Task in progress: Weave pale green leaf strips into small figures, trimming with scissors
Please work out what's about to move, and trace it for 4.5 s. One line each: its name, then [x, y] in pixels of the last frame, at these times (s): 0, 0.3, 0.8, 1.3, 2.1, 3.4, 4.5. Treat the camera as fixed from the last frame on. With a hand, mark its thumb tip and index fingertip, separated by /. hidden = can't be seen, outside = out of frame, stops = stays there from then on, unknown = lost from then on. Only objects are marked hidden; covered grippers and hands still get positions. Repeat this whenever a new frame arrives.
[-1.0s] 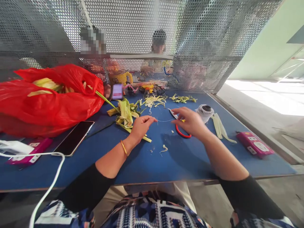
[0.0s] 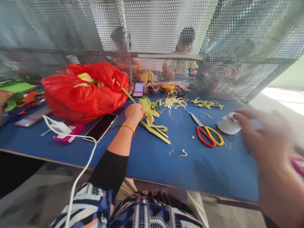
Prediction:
red and yellow scissors: [204, 131] [204, 131] [204, 131] [204, 131] hidden [191, 126] [186, 118]
green stalk with husk leaves: [145, 109] [143, 104] [146, 108] [139, 105] stops
tapered pale green leaf: hidden hidden hidden [188, 104] [181, 124] [165, 112] [164, 117]
left hand: [142, 112]/[143, 115] [139, 96]/[140, 97] [149, 95]/[149, 94] [126, 97]/[117, 88] [179, 125]/[179, 130] [160, 115]/[158, 119] [168, 112]/[168, 113]
right hand: [237, 119]/[227, 117] [177, 111]/[174, 108] [162, 125]/[162, 122] [185, 113]/[185, 115] [188, 107]/[187, 113] [182, 128]/[183, 121] [186, 118]/[185, 116]

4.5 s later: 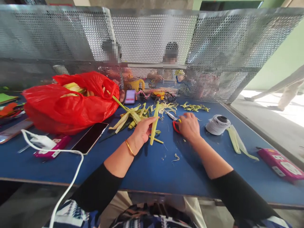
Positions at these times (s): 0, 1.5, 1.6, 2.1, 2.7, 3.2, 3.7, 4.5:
red and yellow scissors: [176, 122] hidden hidden hidden [184, 123] [184, 123] [184, 123] [180, 116]
tapered pale green leaf: [154, 124] [161, 118] [164, 123] [170, 131] [173, 142] [168, 143] [158, 140] [149, 129]
left hand: [158, 118]/[158, 119] [164, 126]/[161, 121] [164, 128]/[162, 123] [168, 128]/[169, 125] [171, 127]/[164, 127] [169, 130]/[165, 127] [169, 129]/[160, 128] [159, 121]/[152, 120]
right hand: [176, 122]/[175, 121] [167, 127]/[161, 121] [166, 128]/[160, 123] [168, 130]/[169, 131] [166, 127]/[170, 128] [166, 127]/[170, 127] [165, 126]/[170, 129] [177, 123]/[178, 116]

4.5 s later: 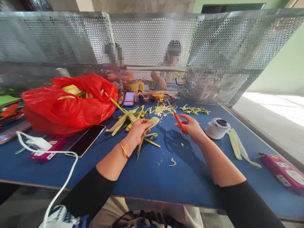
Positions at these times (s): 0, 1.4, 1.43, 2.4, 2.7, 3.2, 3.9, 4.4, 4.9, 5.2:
red and yellow scissors: [178, 118] [170, 132] [170, 132] [183, 134] stops
tapered pale green leaf: [145, 132] [141, 130] [141, 130] [170, 147] [169, 148] [167, 150] [163, 152] [163, 148] [164, 146] [165, 144]
left hand: [156, 123]/[149, 123] [151, 121]/[145, 120] [151, 121]/[145, 120] [166, 129]/[163, 129] [167, 129]/[161, 130] [164, 129]/[163, 132] [164, 128]/[162, 132] [162, 125]/[161, 130] [160, 126]/[158, 130] [163, 126]/[161, 131]
right hand: [175, 126]/[176, 118] [160, 134]/[166, 137] [160, 133]/[166, 137] [164, 128]/[167, 128] [163, 129]/[165, 128] [161, 129]/[165, 131] stops

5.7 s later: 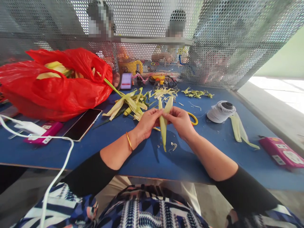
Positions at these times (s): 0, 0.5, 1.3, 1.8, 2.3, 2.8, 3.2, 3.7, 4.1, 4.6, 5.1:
tapered pale green leaf: [164, 124] [162, 120] [195, 98] [163, 120] [160, 109] [167, 110] [164, 115] [163, 115] [162, 113] [163, 118] [175, 128]
narrow green leaf strip: [156, 129] [156, 129] [156, 129] [156, 129] [156, 129] [156, 129] [156, 129] [146, 124] [147, 84] [150, 110] [169, 110]
thin curled leaf piece: hidden hidden [154, 113] [154, 107] [151, 120] [150, 119] [140, 106] [145, 114] [149, 122] [154, 133] [154, 133]
left hand: [164, 109]/[163, 114] [161, 107]/[159, 113] [157, 107]/[154, 112] [165, 108]/[163, 110] [145, 92]/[146, 98] [146, 120]/[143, 117] [135, 111]/[136, 111] [136, 120]/[143, 121] [144, 94]/[143, 94] [156, 105]/[152, 106] [171, 117]/[163, 117]
right hand: [160, 114]/[165, 116] [159, 115]/[163, 117] [191, 95]/[188, 103] [156, 119]/[161, 120] [163, 115]/[163, 119] [174, 115]/[174, 122] [172, 121]/[171, 123] [172, 120]/[170, 122] [170, 119]/[168, 120] [167, 116]/[167, 118] [165, 109]/[168, 114]

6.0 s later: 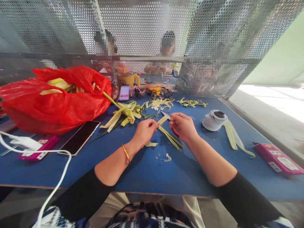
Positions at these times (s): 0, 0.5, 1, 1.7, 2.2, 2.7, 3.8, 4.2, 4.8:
red and yellow scissors: [174, 125] [174, 125] [174, 125] [174, 125] [174, 125] [174, 125] [180, 118] stops
narrow green leaf strip: [161, 122] [162, 124] [160, 126] [164, 121] [184, 114] [192, 107] [156, 114] stops
left hand: [160, 123]/[157, 129] [158, 125]/[158, 133] [163, 126]/[159, 130] [162, 125]/[161, 131] [161, 127]/[162, 133] [152, 118]/[156, 125] [153, 122]/[152, 122] stops
right hand: [171, 115]/[171, 116] [165, 120]/[164, 119] [163, 125]/[164, 126] [164, 117]/[165, 119] [198, 100]/[193, 109] [205, 98]/[198, 104] [175, 120]/[174, 115] [171, 122]/[172, 120] [170, 120]/[171, 119]

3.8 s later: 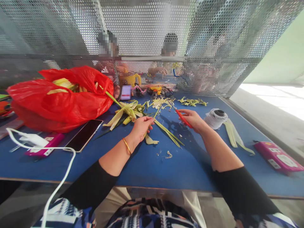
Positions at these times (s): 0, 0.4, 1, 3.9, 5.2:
narrow green leaf strip: [157, 113] [157, 113] [157, 113] [162, 124] [162, 124]
left hand: [155, 120]/[154, 120] [154, 120]/[153, 121] [154, 121]/[153, 121] [223, 193]/[218, 176] [117, 96]/[119, 100]
right hand: [176, 119]/[175, 113] [172, 120]/[173, 118] [171, 118]/[172, 117] [172, 128]/[171, 129] [170, 128]/[170, 129]

